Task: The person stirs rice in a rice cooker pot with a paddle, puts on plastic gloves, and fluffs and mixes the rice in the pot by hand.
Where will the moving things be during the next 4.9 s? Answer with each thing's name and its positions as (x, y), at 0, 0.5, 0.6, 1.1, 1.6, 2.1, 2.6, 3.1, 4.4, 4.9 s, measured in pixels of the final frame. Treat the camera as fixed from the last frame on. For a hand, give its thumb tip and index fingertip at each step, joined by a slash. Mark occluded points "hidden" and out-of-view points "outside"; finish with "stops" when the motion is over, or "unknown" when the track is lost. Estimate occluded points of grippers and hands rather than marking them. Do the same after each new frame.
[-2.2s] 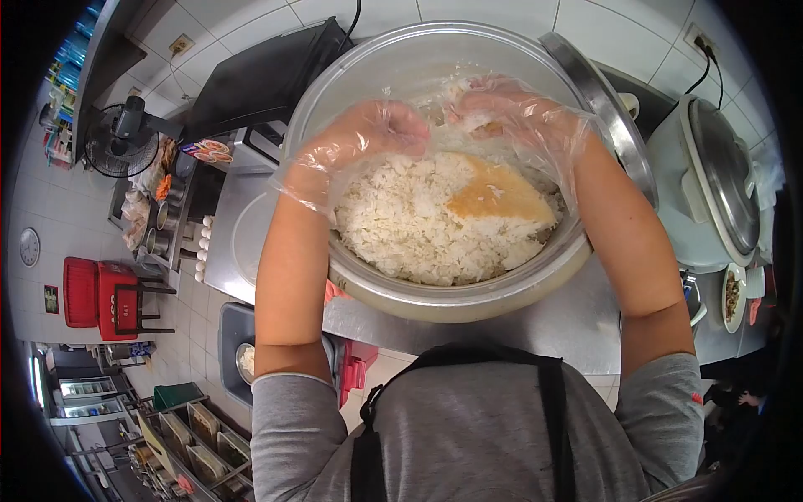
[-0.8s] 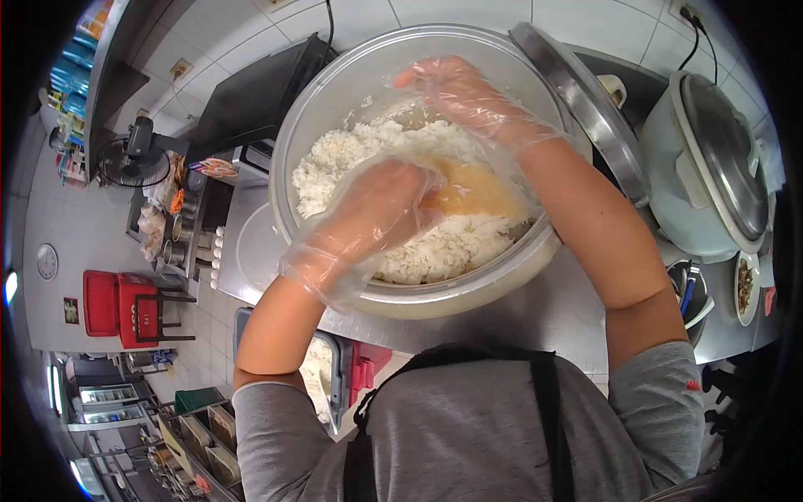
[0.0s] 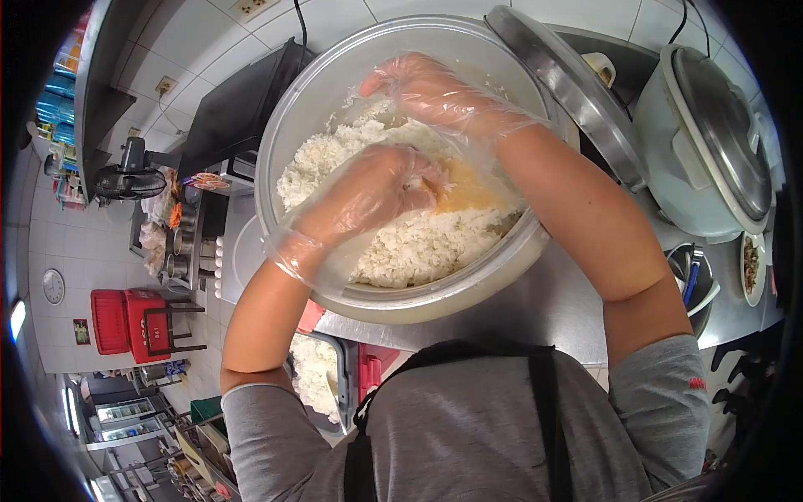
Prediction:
left hand: (422, 201)/(432, 186) (418, 149)/(420, 143) (418, 135)/(419, 130) (430, 182)/(435, 157) (410, 137)/(413, 125) (242, 238)/(239, 229) (346, 112)/(345, 104) (359, 134)/(360, 127) (358, 137)/(359, 131) (357, 168)/(360, 154)
right hand: (384, 90)/(369, 96) (392, 73)/(374, 75) (397, 68)/(376, 68) (402, 66)/(377, 63) (420, 90)/(411, 93) (437, 187)/(440, 164) (440, 161)/(436, 153) (417, 148)/(407, 146) (419, 152)/(420, 150) (389, 84)/(387, 82)

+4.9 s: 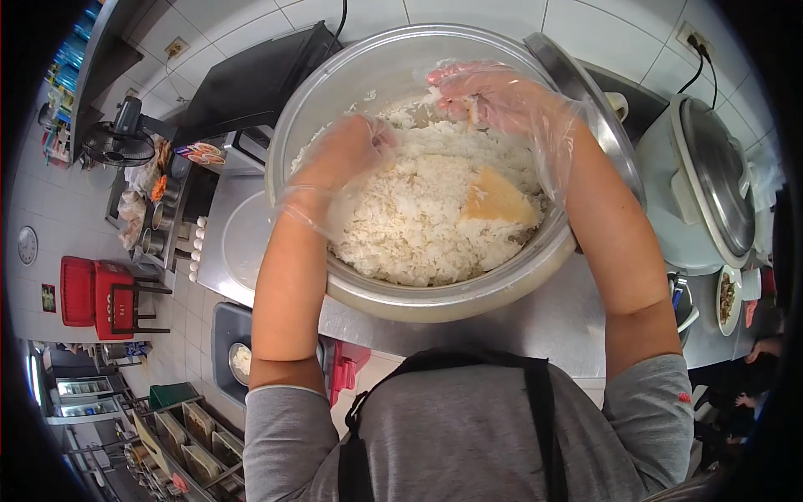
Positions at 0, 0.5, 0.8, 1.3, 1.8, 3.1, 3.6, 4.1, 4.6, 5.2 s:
browned rice crust chunk: (499, 198) (499, 198) (499, 198) (499, 198) (499, 198) (499, 198) (499, 198) (499, 198) (514, 201) (519, 205)
small white rice clump: (459, 105) (449, 91) (448, 92) (436, 87) hidden hidden hidden hidden hidden hidden
left hand: (386, 160)/(389, 147) (375, 137)/(378, 131) (378, 138)/(387, 132) (465, 86)/(443, 63) (278, 77)/(277, 86) (239, 141)/(237, 142) (491, 179)/(470, 146) (474, 208)/(480, 181) (478, 203)/(493, 190) (485, 199)/(511, 187)
right hand: (445, 83)/(437, 81) (440, 63)/(431, 72) (437, 66)/(431, 75) (450, 47)/(429, 69) (458, 21)/(405, 52) (462, 44)/(445, 20) (421, 59)/outside (511, 22)/(507, 4) (495, 31)/(487, 12) (481, 33)/(475, 15)

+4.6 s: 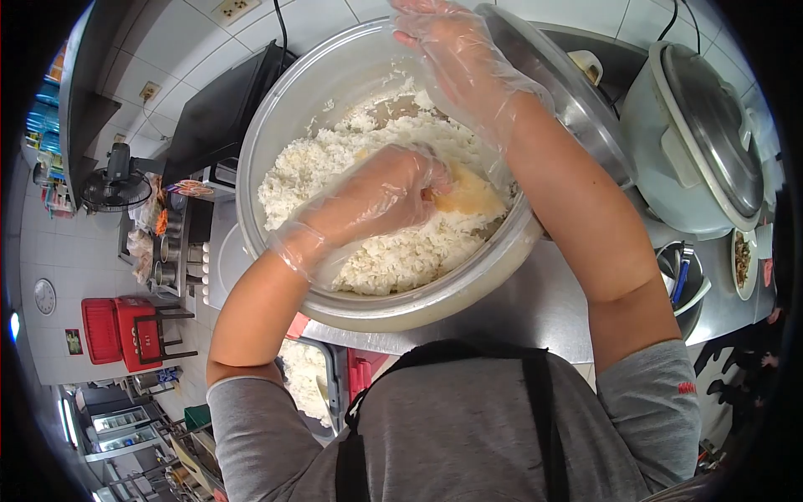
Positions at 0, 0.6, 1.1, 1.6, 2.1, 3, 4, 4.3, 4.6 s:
browned rice crust chunk: (468, 195) (477, 197) (484, 192) (481, 194) (481, 194) (481, 194) (481, 194) (458, 184) (430, 172)
small piece of rice crust: hidden hidden hidden (443, 149) (442, 175) (256, 162) hidden hidden hidden
left hand: (427, 204)/(441, 187) (435, 198)/(461, 181) (447, 184)/(464, 175) (437, 129)/(446, 127) (454, 212)/(446, 167) (245, 147)/(258, 132) (198, 181)/(189, 159) (299, 111)/(308, 103) (282, 112)/(290, 105)
right hand: (398, 20)/outside (395, 24)/(388, 5) (392, 23)/(383, 6) (396, 25)/(384, 12) (390, 21)/(380, 17) (386, 35)/(373, 32) (417, 194)/(394, 168) (469, 222)/(433, 176) (450, 199)/(412, 151)

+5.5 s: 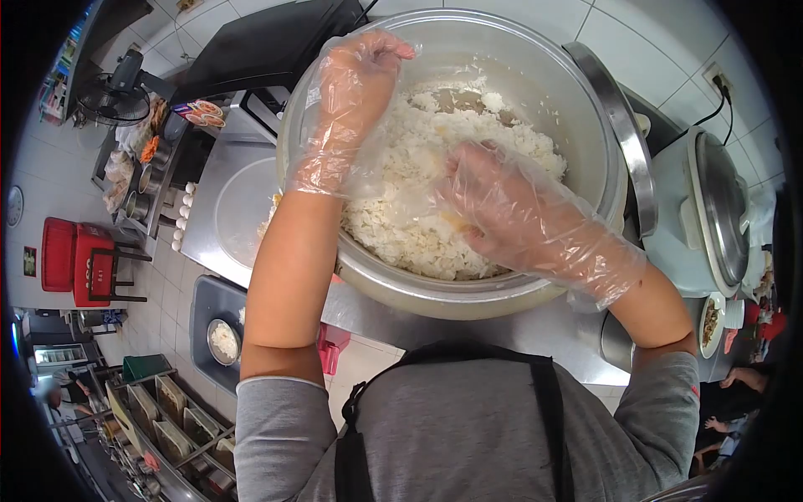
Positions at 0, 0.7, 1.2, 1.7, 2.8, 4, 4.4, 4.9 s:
browned rice crust chunk: (454, 216) (466, 195) (453, 195) (468, 178) stops
left hand: (392, 55)/(405, 51) (394, 57)/(406, 56) (394, 57)/(405, 56) (402, 62)/(411, 58) (463, 146)/(478, 139) (489, 65)/(472, 69) (595, 207)/(564, 200) (581, 234)/(579, 231)
right hand: (469, 225)/(446, 185) (472, 202)/(449, 179) (468, 208)/(450, 185) (484, 176)/(483, 164) (518, 135)/(519, 139) (625, 130)/(530, 86) (644, 91)/(544, 55) (615, 96)/(569, 50)

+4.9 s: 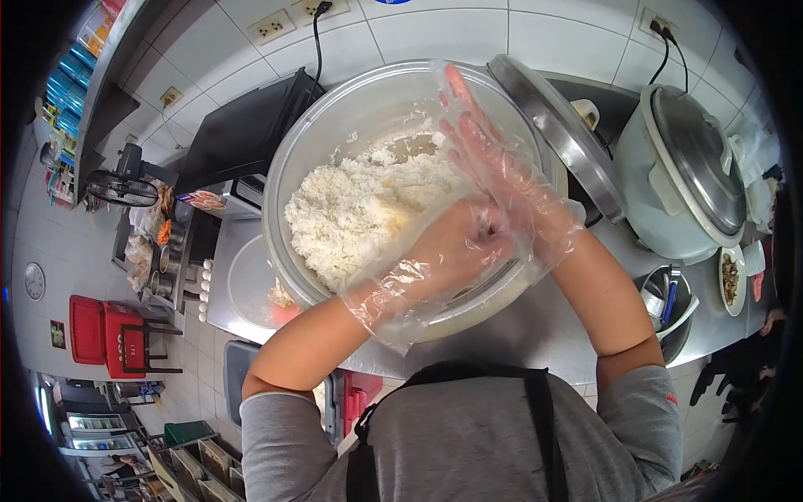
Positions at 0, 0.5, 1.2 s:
browned rice crust chunk: (399, 213) (410, 220) (424, 229)
left hand: (507, 245)/(506, 243) (466, 213)/(450, 219) (397, 236)/(408, 210)
right hand: (464, 118)/(449, 82) (491, 116)/(457, 97) (477, 121)/(448, 113)

